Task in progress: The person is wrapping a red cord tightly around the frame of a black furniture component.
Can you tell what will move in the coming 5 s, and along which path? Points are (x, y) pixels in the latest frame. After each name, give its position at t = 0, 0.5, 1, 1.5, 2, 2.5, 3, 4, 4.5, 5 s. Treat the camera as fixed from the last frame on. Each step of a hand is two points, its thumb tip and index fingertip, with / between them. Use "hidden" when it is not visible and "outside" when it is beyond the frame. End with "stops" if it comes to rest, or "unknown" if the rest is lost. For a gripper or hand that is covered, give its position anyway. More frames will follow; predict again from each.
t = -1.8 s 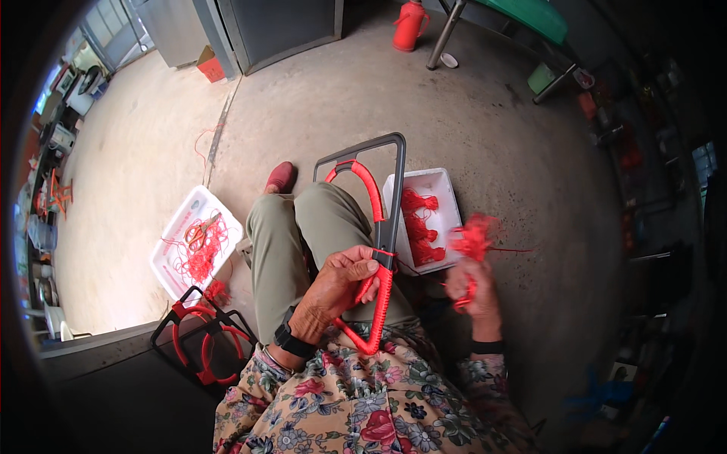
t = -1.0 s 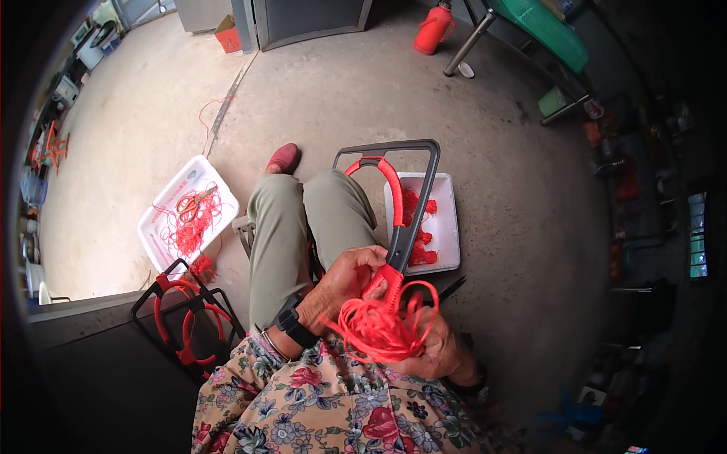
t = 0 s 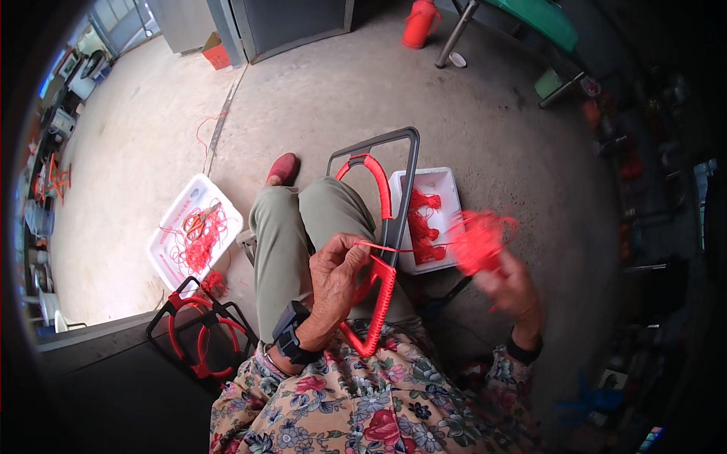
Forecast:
black frame partly wrapped in red cord: (390, 236) (382, 233) (388, 219) (402, 232) (409, 239) (409, 250) (407, 251) (405, 253) (406, 243) (402, 239)
bundle of red cord: (478, 244) (362, 231) (365, 241) (587, 256) (441, 244) (461, 277) (437, 296) (367, 234) (432, 258) (507, 280)
left hand: (368, 247)/(370, 249) (366, 249)/(356, 251) (360, 260)/(351, 264) (359, 243)/(376, 252) (389, 255)/(396, 262) (388, 260)/(396, 265) (385, 263)/(391, 264) (369, 242)/(377, 246) (391, 260)/(394, 270) (390, 261)/(398, 263)
right hand: (478, 274)/(474, 255) (370, 260)/(365, 233) (380, 259)/(375, 235) (585, 268)/(579, 270) (434, 262)/(437, 279) (451, 284)/(450, 310) (434, 308)/(434, 326) (408, 268)/(406, 256) (444, 281)/(450, 263) (518, 289)/(509, 291)

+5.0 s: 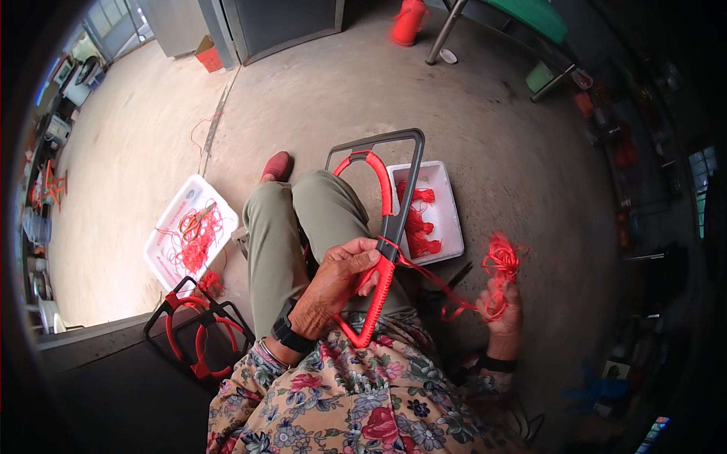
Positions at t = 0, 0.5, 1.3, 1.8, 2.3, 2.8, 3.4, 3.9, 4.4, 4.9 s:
bundle of red cord: (500, 267) (450, 263) (440, 268) (396, 300) (548, 241) (537, 224) (391, 217) (388, 219) (412, 217) (434, 222)
left hand: (378, 251)/(386, 253) (381, 254)/(386, 248) (373, 250)/(383, 241) (407, 284)/(396, 243) (394, 274)/(404, 259) (371, 276)/(388, 254) (372, 289)/(388, 266) (368, 325)/(375, 312) (319, 394)/(351, 384) (397, 286)/(393, 237)
right hand: (511, 276)/(502, 279) (436, 283)/(435, 286) (427, 327)/(423, 309) (403, 349)/(393, 337) (536, 261)/(519, 255) (529, 247)/(509, 243) (385, 247)/(378, 232) (379, 248)/(373, 233) (397, 248)/(389, 232) (425, 245)/(417, 233)

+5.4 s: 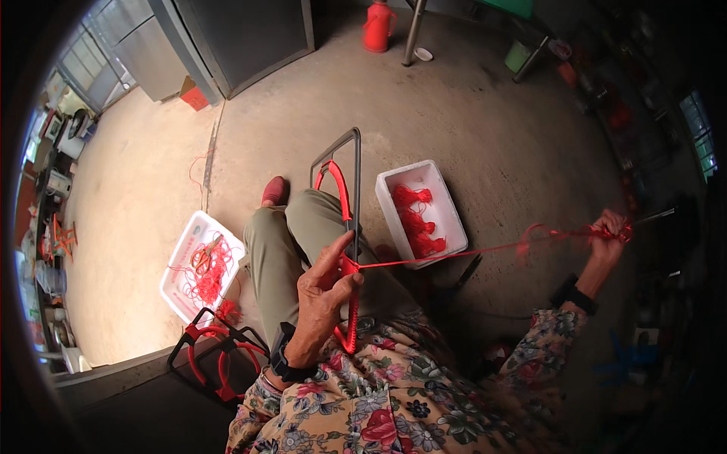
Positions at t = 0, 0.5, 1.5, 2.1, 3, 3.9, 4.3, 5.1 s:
black frame partly wrapped in red cord: (352, 235) (340, 235) (341, 227) (320, 223) (352, 227) (373, 232) (380, 233) (380, 245)
bundle of red cord: (608, 233) (619, 214) (381, 315) (292, 241) (314, 237) (578, 213) (443, 229) (428, 289)
left hand: (359, 279)/(352, 237) (363, 278)/(365, 269) (317, 256)/(329, 253) (283, 270)/(297, 265) (315, 255)/(316, 257) (351, 248)/(366, 254) (368, 250)/(376, 255) (368, 263)/(373, 264)
right hand: (628, 215)/(623, 228) (640, 198)/(638, 205) (396, 320)/(388, 311) (308, 244)/(306, 229) (387, 236)/(385, 224) (575, 230)/(570, 226) (448, 234)/(439, 253) (433, 304)/(448, 318)

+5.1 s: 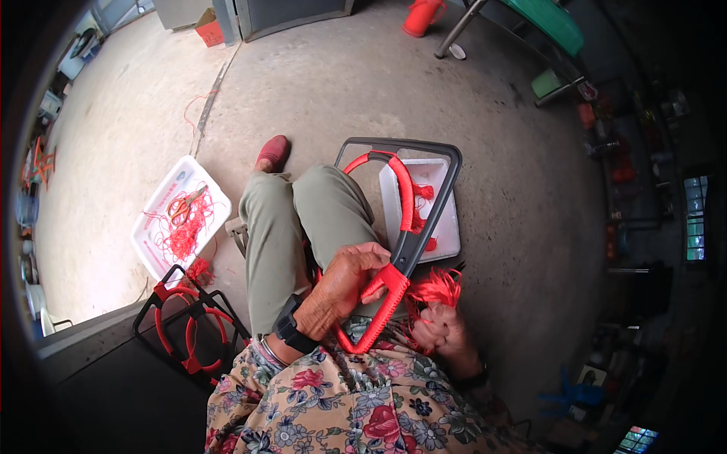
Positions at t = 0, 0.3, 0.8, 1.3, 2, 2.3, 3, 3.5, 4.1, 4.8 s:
bundle of red cord: (434, 295) (432, 299) (478, 262) (446, 254) (429, 262) (423, 258) (430, 270) (464, 207) (372, 227) (376, 238)
left hand: (383, 259)/(388, 262) (390, 259)/(394, 264) (418, 267)/(415, 267) (407, 255)/(406, 263) (389, 251)/(389, 262) (387, 251)/(387, 264) (385, 249)/(388, 268) (389, 248)/(400, 254) (369, 235)/(376, 233) (379, 238)/(388, 248)
right hand: (438, 311)/(448, 326) (428, 318)/(435, 334) (458, 268)/(448, 266) (425, 267)/(423, 269) (423, 272)/(411, 273) (414, 275)/(409, 279) (415, 289)/(415, 298) (452, 241)/(450, 226) (432, 265)/(440, 261) (416, 262)/(412, 246)

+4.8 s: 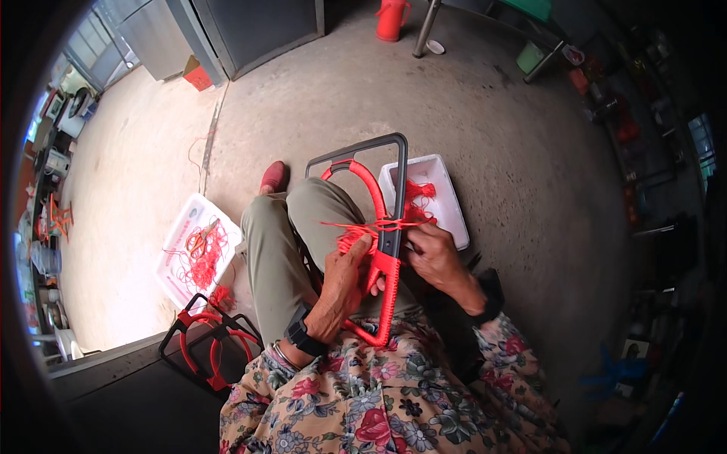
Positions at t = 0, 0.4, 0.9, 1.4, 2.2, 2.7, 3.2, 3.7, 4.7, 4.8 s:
black frame partly wrapped in red cord: (389, 238) (381, 231) (379, 233) (378, 232) (383, 232) (372, 228) (377, 228) (372, 226) (358, 231) (361, 229)
bundle of red cord: (363, 238) (567, 226) (418, 237) (425, 302) (404, 256) (503, 232) (353, 220) (349, 230) (318, 240) (336, 224)
left hand: (365, 238)/(378, 246) (375, 248)/(385, 252) (373, 248)/(381, 254) (361, 238)/(377, 239) (373, 258)/(371, 231) (346, 233)/(355, 237) (356, 243)/(354, 238) (337, 246)/(334, 252) (358, 269)/(347, 267) (352, 264)/(342, 263)
right hand: (408, 256)/(399, 240) (567, 253)/(550, 255) (424, 245)/(418, 259) (424, 323)/(423, 307) (404, 303)/(401, 290) (484, 246)/(480, 228) (377, 245)/(366, 224) (380, 249)/(368, 227) (368, 260)/(354, 236) (363, 257)/(356, 242)

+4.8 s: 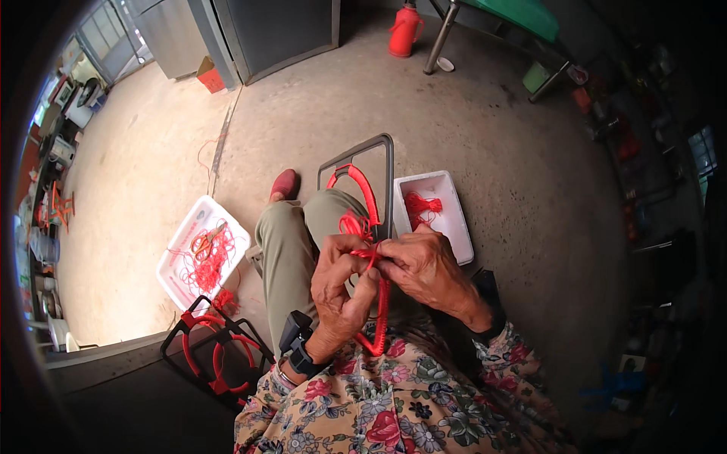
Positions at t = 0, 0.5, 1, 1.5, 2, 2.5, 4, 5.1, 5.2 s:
black frame partly wrapped in red cord: (382, 238) (401, 236) (410, 239) (405, 239) (409, 244) (407, 239) (401, 245) (410, 261) (410, 259)
bundle of red cord: (358, 233) (429, 230) (505, 239) (492, 268) (473, 268) (438, 268) (439, 254) (439, 291) (448, 284)
left hand: (371, 272)/(362, 270) (374, 253)/(380, 261) (391, 250)/(394, 254) (364, 242)/(365, 233) (395, 249)/(404, 260) (390, 246)/(401, 252) (387, 251)/(404, 256) (401, 271)/(403, 276) (402, 271)/(403, 277)
right hand: (381, 265)/(375, 251) (469, 220)/(457, 213) (531, 227)/(504, 227) (511, 254)/(496, 236) (485, 263)/(477, 258) (447, 275)/(434, 270) (438, 252)/(423, 247) (449, 290)/(439, 287) (461, 277)/(447, 274)

